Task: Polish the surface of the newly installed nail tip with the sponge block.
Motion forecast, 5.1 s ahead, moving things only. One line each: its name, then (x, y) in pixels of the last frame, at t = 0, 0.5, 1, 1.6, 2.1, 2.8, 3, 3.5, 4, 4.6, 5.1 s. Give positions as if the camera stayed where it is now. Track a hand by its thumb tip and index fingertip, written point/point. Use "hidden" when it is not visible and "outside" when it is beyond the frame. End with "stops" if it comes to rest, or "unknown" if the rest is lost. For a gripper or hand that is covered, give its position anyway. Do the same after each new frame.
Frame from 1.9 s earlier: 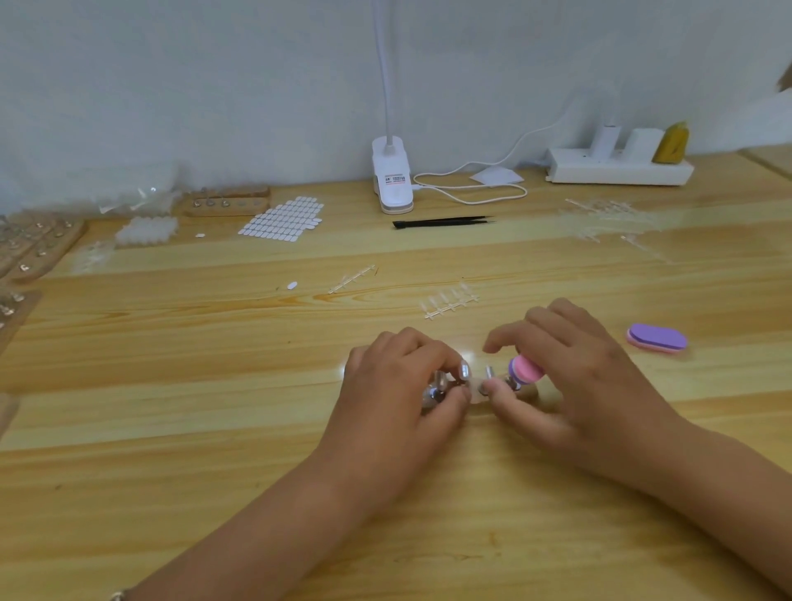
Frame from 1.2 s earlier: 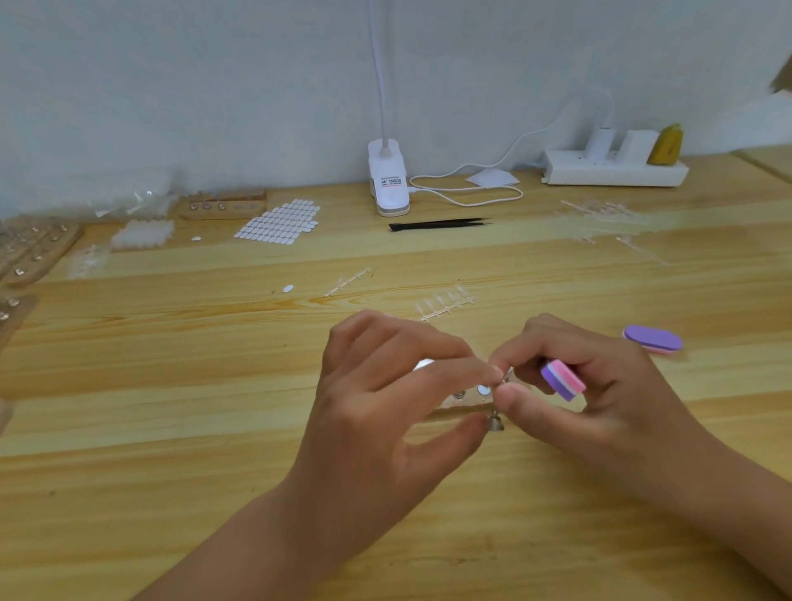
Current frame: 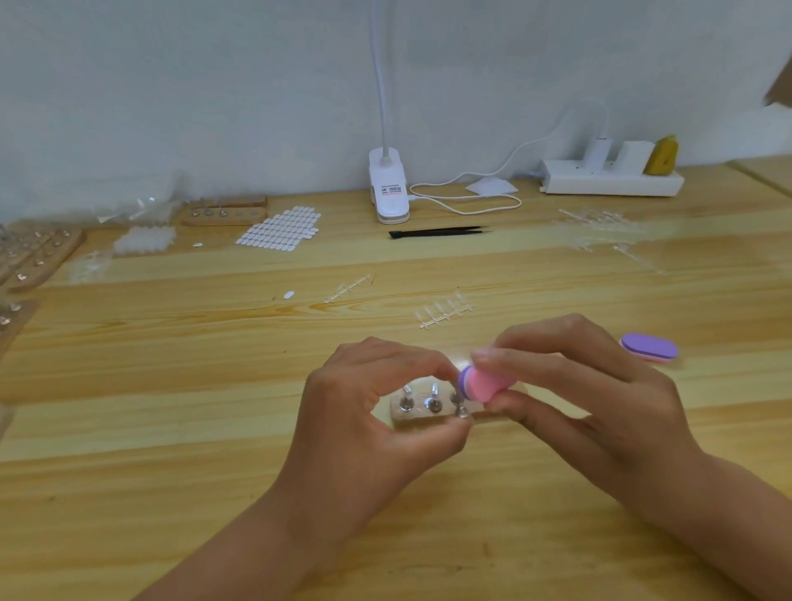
pink and purple sponge buffer block: (484, 383) (486, 373) (468, 399) (492, 389) (501, 389) (494, 366) (491, 389) (507, 375) (500, 364) (503, 357) (486, 376)
clear nail tip on metal stand: (463, 401) (467, 403) (476, 422) (473, 403) (476, 392) (468, 388) (476, 399) (470, 388) (472, 390) (470, 387) (465, 387)
left hand: (468, 418)/(466, 378) (473, 427)/(472, 384) (480, 433)/(481, 379) (498, 412)/(493, 359) (500, 419)/(489, 364) (491, 420)/(482, 368) (497, 422)/(491, 371) (495, 418)/(486, 366) (497, 423)/(484, 364) (499, 425)/(487, 366) (484, 422)/(479, 365)
right hand: (494, 379)/(481, 346) (504, 371)/(487, 335) (489, 385)/(476, 348) (497, 387)/(501, 354) (501, 378)/(504, 349) (505, 368)/(499, 343) (499, 380)/(493, 355) (511, 373)/(509, 342) (508, 370)/(506, 340) (509, 367)/(502, 331) (496, 374)/(492, 343)

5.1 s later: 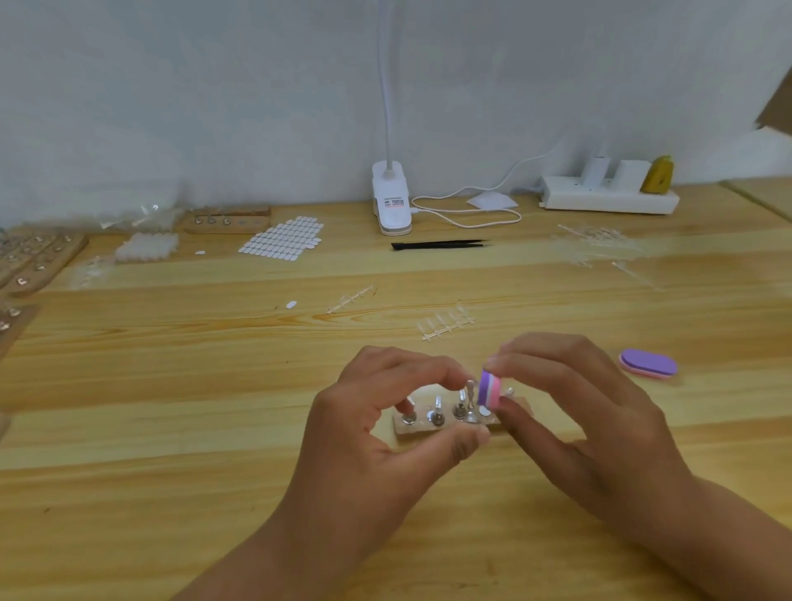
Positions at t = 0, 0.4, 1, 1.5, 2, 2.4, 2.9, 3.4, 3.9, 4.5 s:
pink and purple sponge buffer block: (490, 390) (493, 379) (496, 380) (492, 383) (491, 394) (511, 369) (517, 354) (500, 384) (484, 411) (477, 408)
clear nail tip on metal stand: (470, 401) (467, 397) (465, 387) (473, 396) (475, 402) (478, 404) (453, 374) (462, 386) (465, 394) (458, 393)
left hand: (489, 437)/(485, 380) (490, 434)/(485, 378) (491, 421)/(483, 373) (502, 432)/(490, 378) (503, 436)/(491, 381) (504, 438)/(489, 387) (462, 400)/(472, 357) (463, 388)/(478, 396) (468, 396)/(477, 412) (476, 400)/(475, 409)
right hand: (500, 389)/(497, 358) (504, 381)/(496, 351) (502, 390)/(497, 357) (503, 385)/(499, 356) (502, 391)/(503, 364) (519, 375)/(517, 342) (529, 366)/(522, 333) (508, 383)/(504, 343) (493, 397)/(486, 370) (497, 389)/(488, 361)

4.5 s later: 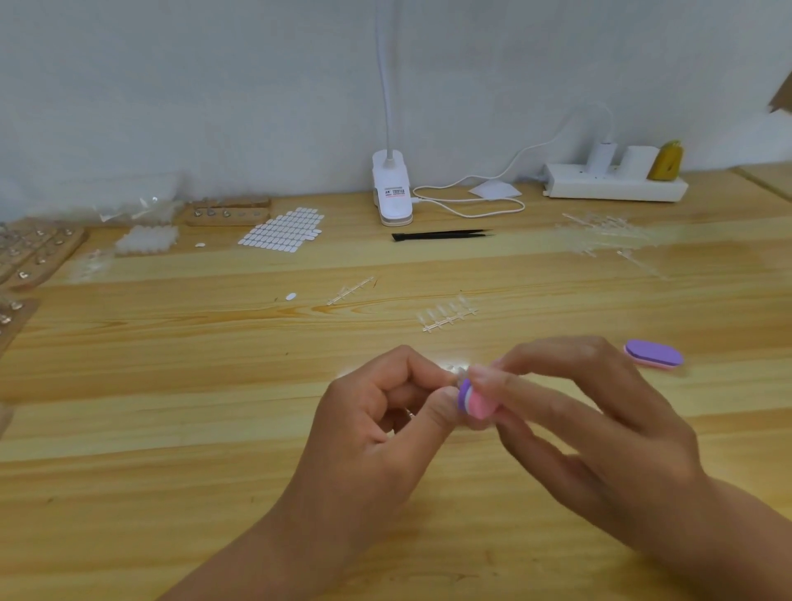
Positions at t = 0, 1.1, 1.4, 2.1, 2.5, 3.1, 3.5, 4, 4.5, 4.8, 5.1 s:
pink and purple sponge buffer block: (476, 399) (492, 386) (507, 360) (500, 397) (472, 435) (471, 432) (481, 390) (482, 428) (515, 382) (500, 404) (499, 400)
clear nail tip on metal stand: (457, 384) (466, 405) (454, 379) (469, 392) (462, 394) (461, 393) (452, 389) (468, 396) (467, 397) (470, 398) (464, 396)
left hand: (474, 391)/(474, 400) (469, 409)/(459, 433) (452, 388)/(462, 419) (462, 400)/(472, 438) (457, 402)/(461, 443) (453, 400)/(460, 448) (445, 398)/(453, 442) (460, 401)/(462, 450) stops
right hand: (497, 380)/(488, 352) (505, 379)/(495, 354) (519, 358)/(508, 340) (505, 390)/(486, 367) (498, 404)/(473, 378) (489, 407)/(473, 377) (498, 381)/(477, 363) (495, 402)/(482, 369) (517, 378)/(513, 344) (505, 393)/(502, 357) (506, 385)/(498, 352)

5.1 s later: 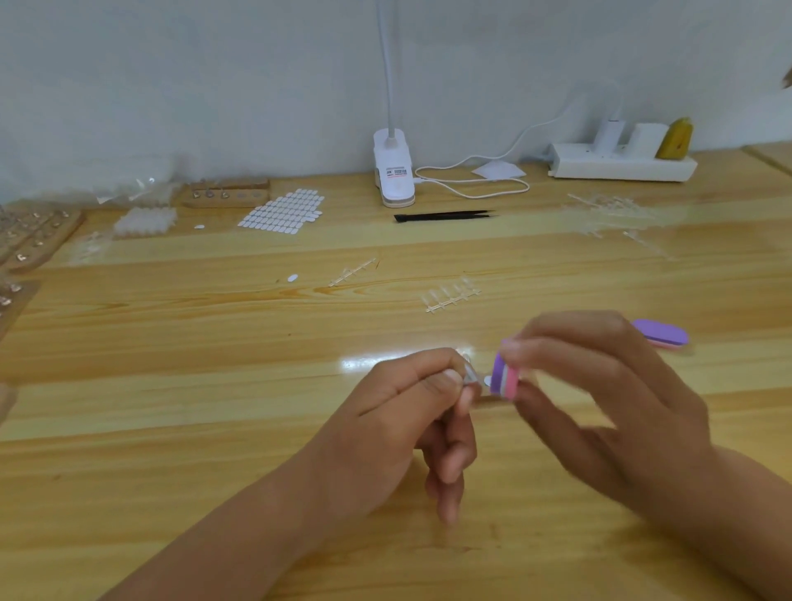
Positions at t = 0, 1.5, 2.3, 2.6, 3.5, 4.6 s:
pink and purple sponge buffer block: (505, 377) (513, 378) (507, 350) (503, 357) (504, 348) (493, 380)
clear nail tip on metal stand: (469, 373) (482, 364) (471, 356) (468, 355) (466, 358) (470, 363)
left hand: (462, 382)/(462, 426) (479, 371)/(493, 379) (473, 359)/(475, 364) (474, 363)/(476, 363) (475, 372)/(476, 377) (480, 375)/(488, 386)
right hand: (511, 362)/(505, 328) (525, 363)/(520, 326) (518, 343)/(510, 324) (511, 352)/(514, 328) (524, 340)/(504, 322) (514, 364)/(493, 337)

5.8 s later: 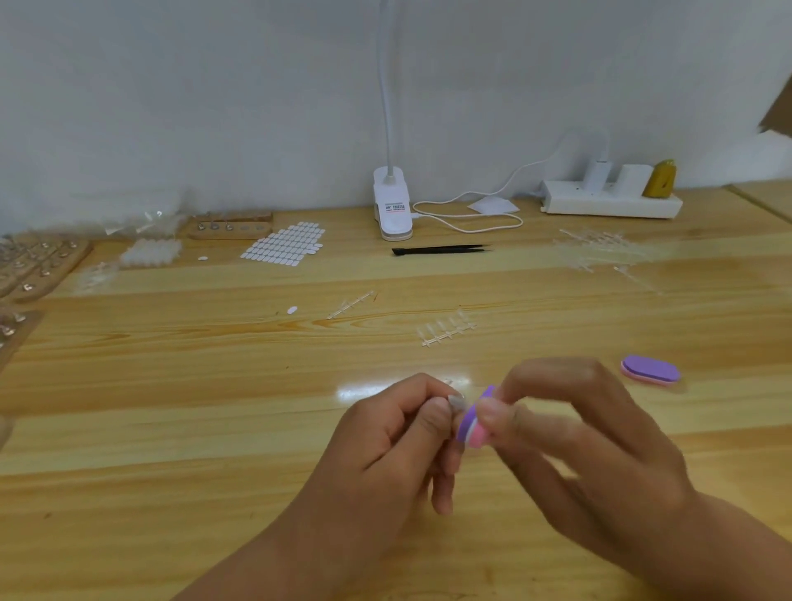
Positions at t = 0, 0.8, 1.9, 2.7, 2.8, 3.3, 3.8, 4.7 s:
pink and purple sponge buffer block: (475, 421) (504, 399) (565, 325) (530, 357) (529, 359) (533, 359) (519, 351) (486, 378)
clear nail tip on metal stand: (455, 404) (463, 418) (468, 386) (496, 412) (496, 411) (492, 416) (488, 420) (488, 420)
clear nail tip on metal stand: (509, 410) (509, 410) (509, 410) (509, 410) (509, 410) (466, 384) (419, 355) (466, 385)
left hand: (450, 402)/(473, 440) (461, 415)/(469, 465) (465, 380)/(474, 393) (500, 410)/(495, 406) (511, 413)/(500, 394) (513, 410)/(510, 410) (436, 362)/(442, 355) (476, 387)/(477, 384)
right hand: (496, 407)/(482, 380) (514, 396)/(508, 365) (567, 340)/(572, 312) (535, 364)/(532, 348) (533, 365)/(528, 349) (539, 366)/(536, 348) (524, 363)/(515, 339) (508, 375)/(489, 351)

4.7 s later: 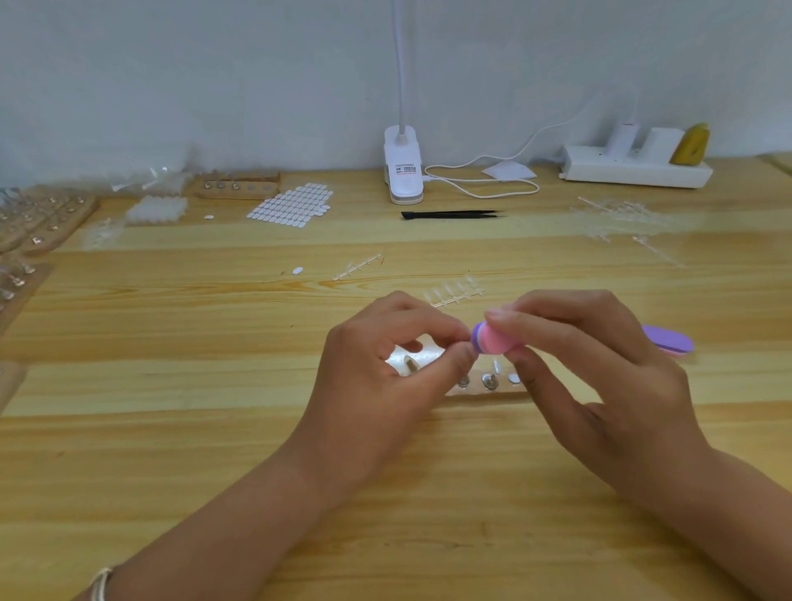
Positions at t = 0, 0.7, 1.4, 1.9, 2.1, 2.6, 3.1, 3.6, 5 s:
pink and purple sponge buffer block: (493, 337) (511, 331) (486, 382) (514, 333) (504, 356) (494, 374) (492, 352) (485, 355) (511, 329)
clear nail tip on metal stand: (471, 343) (477, 337) (488, 349) (480, 342) (484, 347) (484, 349) (469, 340) hidden (479, 342)
left hand: (481, 345)/(483, 342) (484, 350)/(483, 347) (501, 365)/(495, 357) (485, 358)/(485, 358) (502, 363)/(495, 364) (504, 368)/(493, 363) (462, 346)/(471, 336) (469, 351)/(475, 350) (471, 346)/(481, 338)
right hand: (515, 336)/(497, 309) (527, 330)/(515, 308) (503, 368)/(497, 342) (533, 333)/(520, 312) (525, 344)/(511, 322) (519, 356)/(501, 328) (525, 338)/(494, 310) (520, 346)/(495, 312) (537, 331)/(514, 297)

